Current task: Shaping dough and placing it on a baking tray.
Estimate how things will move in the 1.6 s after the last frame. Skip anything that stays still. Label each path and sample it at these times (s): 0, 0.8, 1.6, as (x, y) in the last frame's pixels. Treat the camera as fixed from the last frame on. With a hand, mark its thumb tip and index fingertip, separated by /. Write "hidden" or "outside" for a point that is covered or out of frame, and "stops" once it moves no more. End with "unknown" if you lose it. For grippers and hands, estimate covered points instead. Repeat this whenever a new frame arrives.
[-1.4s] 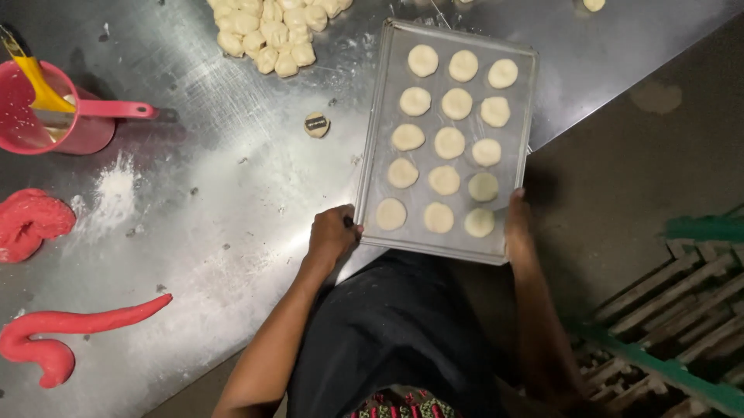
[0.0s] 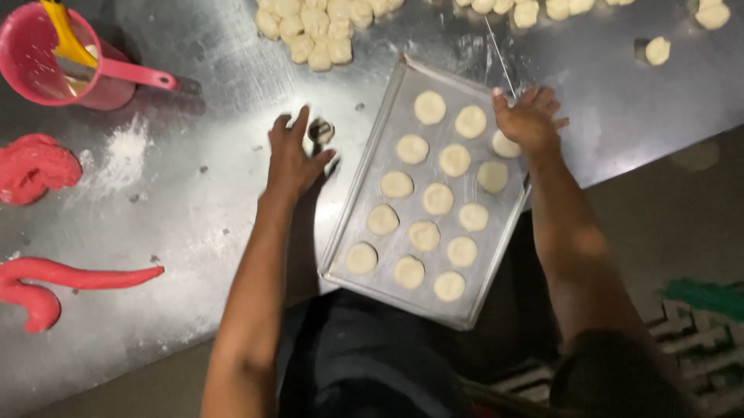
left hand: (331, 164)/(310, 120) (205, 290)/(195, 288) (190, 294)/(187, 292)
right hand: (497, 93)/(538, 88) (373, 102)/(408, 63) (471, 112)/(520, 94)

